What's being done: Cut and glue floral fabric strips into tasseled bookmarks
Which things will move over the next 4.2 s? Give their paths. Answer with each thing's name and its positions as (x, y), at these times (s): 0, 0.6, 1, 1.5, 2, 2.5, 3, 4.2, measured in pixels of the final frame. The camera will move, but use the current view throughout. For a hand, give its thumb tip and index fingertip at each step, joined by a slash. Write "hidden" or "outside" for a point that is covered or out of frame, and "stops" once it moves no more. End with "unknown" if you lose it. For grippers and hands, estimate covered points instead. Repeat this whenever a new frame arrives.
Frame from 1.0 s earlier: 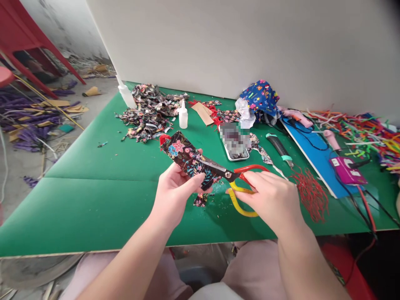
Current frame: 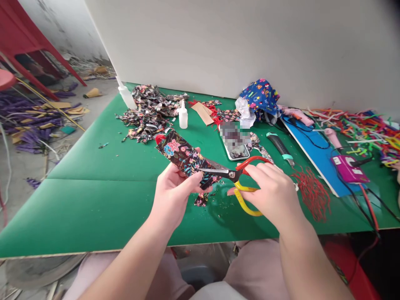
scissors with red and yellow handles: (236, 176) (235, 176) (241, 173) (232, 169) (226, 174) stops
left hand: (205, 174)/(197, 152) (204, 174)/(198, 154) (205, 173)/(196, 154) (201, 171)/(198, 165) (191, 165)/(194, 164) stops
right hand: (232, 187)/(243, 173) (236, 180)/(245, 175) (241, 176)/(250, 179) (234, 180)/(237, 169) (230, 186)/(235, 172) (232, 185)/(237, 172) (233, 184)/(237, 171) (231, 185)/(235, 167)

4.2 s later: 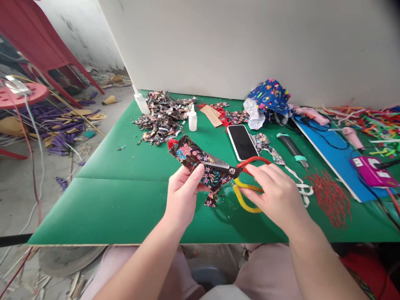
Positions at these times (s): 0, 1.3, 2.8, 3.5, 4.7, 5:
black floral fabric bookmark with red tassel: (199, 163) (203, 165) (206, 166) (207, 167) (183, 175) (182, 175)
left hand: (204, 167)/(207, 166) (207, 168)/(210, 170) (213, 170)/(216, 172) (213, 172)/(217, 172) (186, 167)/(175, 152) (199, 170)/(203, 158)

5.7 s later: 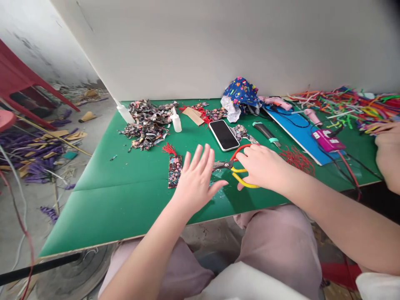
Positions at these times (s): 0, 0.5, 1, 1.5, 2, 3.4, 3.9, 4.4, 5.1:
black floral fabric bookmark with red tassel: (174, 171) (174, 171) (175, 162) (150, 163) (132, 165) (120, 169) (91, 178) (92, 179) (50, 187)
scissors with red and yellow handles: (230, 165) (228, 163) (245, 163) stops
small bunch of floral fabric offcuts: (200, 181) (200, 181) (200, 181) (200, 184) (196, 185) hidden (163, 183) (163, 183) hidden
left hand: (223, 181)/(211, 154) (219, 174)/(212, 150) (181, 172)/(175, 157) (151, 169)/(144, 155) (138, 172)/(128, 155) (127, 175)/(120, 157) (102, 184)/(91, 165) (101, 186)/(87, 167) (64, 191)/(48, 176)
right hand: (239, 183)/(239, 160) (237, 170)/(239, 157) (251, 170)/(253, 163) (200, 171)/(207, 157) (189, 158)/(187, 152) (179, 172)/(190, 159) (181, 213)/(181, 167) (147, 149)/(150, 136) (144, 157)/(135, 161)

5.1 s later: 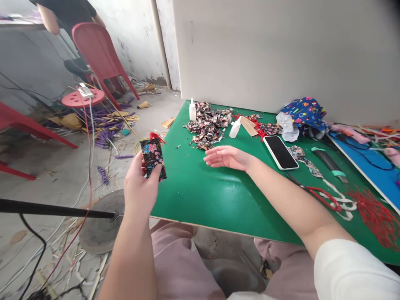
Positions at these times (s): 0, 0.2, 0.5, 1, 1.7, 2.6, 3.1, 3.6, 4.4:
black floral fabric bookmark with red tassel: (153, 158) (136, 157) (135, 158) (134, 157) (156, 156) (219, 156) (231, 155) (234, 153) (247, 153)
scissors with red and yellow handles: (306, 188) (306, 188) (306, 188) (306, 188) (306, 188) (306, 188) (302, 189) (333, 188) (287, 181)
left hand: (160, 165)/(151, 150) (146, 163)/(135, 149) (145, 163)/(136, 149) (145, 162)/(139, 152) (163, 156)/(161, 151) (233, 152)/(224, 150) (231, 142)/(236, 142) (232, 140)/(231, 134) (248, 147)/(237, 132)
right hand: (215, 155)/(205, 155) (217, 189)/(204, 191) (198, 163)/(186, 157) (187, 149)/(179, 141) (180, 175)/(174, 174) (298, 190)/(297, 182) (311, 204)/(313, 194) (329, 201)/(327, 191) (295, 196)/(305, 179)

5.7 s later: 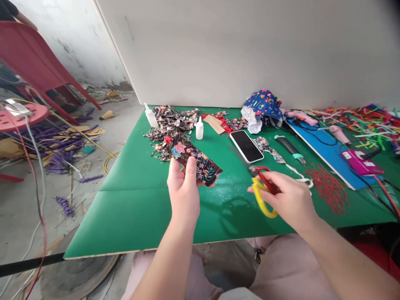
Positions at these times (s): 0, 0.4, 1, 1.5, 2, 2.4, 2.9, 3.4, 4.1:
black floral fabric bookmark with red tassel: (197, 163) (215, 164) (218, 178) (227, 179) (230, 179) (230, 179) (227, 175) (228, 177) (234, 180)
scissors with red and yellow handles: (254, 172) (250, 159) (250, 167) (261, 172) (263, 184) (272, 180) (262, 176) (266, 181) (266, 183)
left hand: (195, 157)/(194, 152) (224, 166)/(220, 164) (200, 157)/(203, 168) (213, 164)/(209, 162) (216, 170)/(216, 167) (199, 163)/(197, 153) (229, 175)/(232, 180) (233, 184)/(233, 186) (234, 183)/(237, 187)
right hand: (253, 185)/(259, 181) (226, 176)/(240, 172) (233, 185)/(244, 181) (243, 186)/(253, 185) (256, 184)/(263, 189) (252, 184)/(263, 184) (247, 194)/(257, 179) (270, 191)/(279, 177) (275, 190)/(283, 180)

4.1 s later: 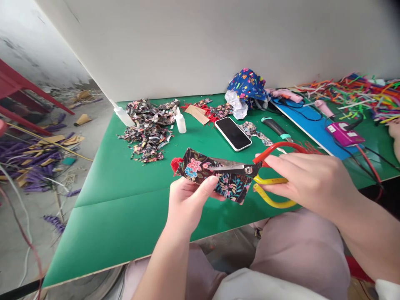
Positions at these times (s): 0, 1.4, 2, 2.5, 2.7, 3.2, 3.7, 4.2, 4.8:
black floral fabric bookmark with red tassel: (214, 175) (216, 178) (203, 175) (224, 181) (234, 186) (241, 182) (244, 175) (241, 174) (238, 172)
scissors with red and yellow handles: (252, 171) (267, 154) (236, 169) stops
left hand: (215, 179)/(218, 182) (220, 172)/(221, 165) (192, 158)/(201, 153) (216, 191)/(218, 177) (235, 182)/(236, 170) (239, 183)/(240, 169) (239, 180)/(244, 173) (236, 181)/(241, 168) (234, 180)/(243, 158)
right hand: (261, 178)/(269, 166) (258, 170)/(265, 164) (237, 180)/(233, 175) (236, 169)/(232, 173) (240, 178)/(238, 174) (254, 172)/(251, 173) (258, 172)/(267, 181) (256, 182)/(255, 186) (250, 185)/(251, 193)

